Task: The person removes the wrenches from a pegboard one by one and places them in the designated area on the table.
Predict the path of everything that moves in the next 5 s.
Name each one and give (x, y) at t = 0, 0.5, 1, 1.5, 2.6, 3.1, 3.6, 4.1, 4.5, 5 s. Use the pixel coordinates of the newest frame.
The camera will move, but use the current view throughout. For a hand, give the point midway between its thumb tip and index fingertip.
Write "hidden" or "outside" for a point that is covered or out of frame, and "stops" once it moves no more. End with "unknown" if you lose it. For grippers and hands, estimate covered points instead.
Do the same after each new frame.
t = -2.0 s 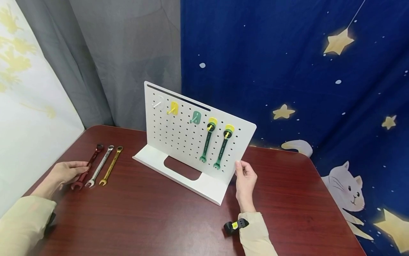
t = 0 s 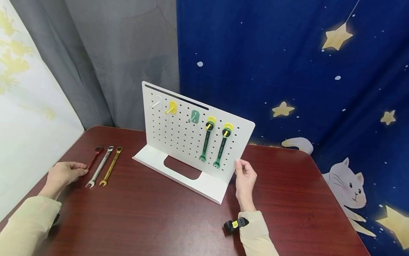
left hand: (81, 171) (81, 171) (86, 160) (111, 154) (170, 157) (187, 155) (197, 150) (202, 148) stops

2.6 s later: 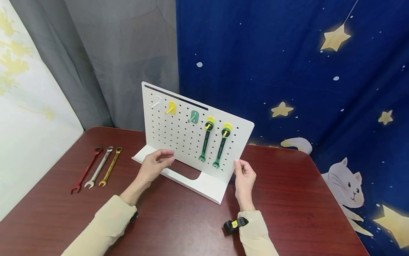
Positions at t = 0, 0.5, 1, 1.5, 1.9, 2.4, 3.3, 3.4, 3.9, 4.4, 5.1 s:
green wrench: (206, 142) (206, 142) (206, 142) (206, 142) (207, 143) (208, 143) (207, 145) (207, 146) (206, 148) (204, 151) (201, 156)
left hand: (170, 157) (186, 155) (196, 150) (201, 148) (203, 147) (203, 147) (203, 149) (203, 150) (203, 153) (201, 156) (198, 161)

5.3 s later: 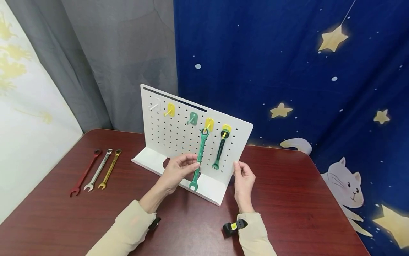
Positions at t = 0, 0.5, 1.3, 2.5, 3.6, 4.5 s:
green wrench: (199, 159) (199, 158) (174, 163) (126, 168) hidden (75, 171)
left hand: (195, 163) (195, 162) (170, 167) (121, 169) unknown

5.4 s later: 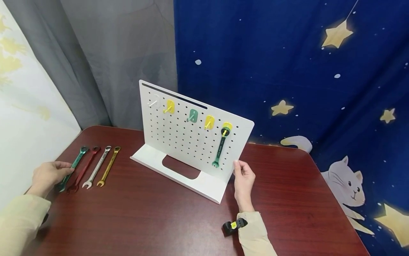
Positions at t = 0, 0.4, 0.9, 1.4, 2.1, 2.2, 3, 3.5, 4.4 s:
left hand: (65, 169) (65, 169) (65, 170) (77, 159) (135, 152) (140, 152) (189, 161) (201, 160) (213, 155)

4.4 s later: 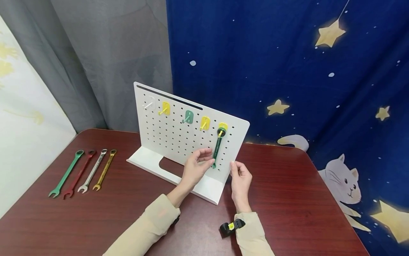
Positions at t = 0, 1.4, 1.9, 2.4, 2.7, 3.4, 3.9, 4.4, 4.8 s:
green wrench: (217, 148) (221, 151) (219, 153) (217, 156) (216, 158) (213, 164) (212, 166) (213, 165) (209, 167)
left hand: (209, 156) (216, 158) (216, 158) (214, 162) (213, 164) (209, 169) (209, 170) (210, 169) (207, 171)

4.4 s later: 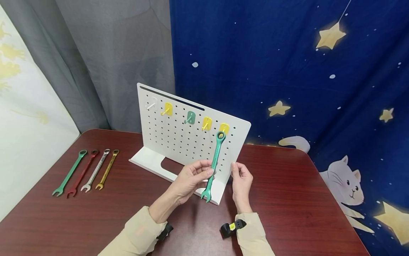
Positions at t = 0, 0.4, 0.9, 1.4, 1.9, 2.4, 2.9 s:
green wrench: (214, 166) (211, 168) (195, 171) (174, 176) (154, 176) (137, 174) (121, 170)
left hand: (211, 169) (208, 171) (192, 176) (172, 178) (151, 178) (132, 176) (115, 171)

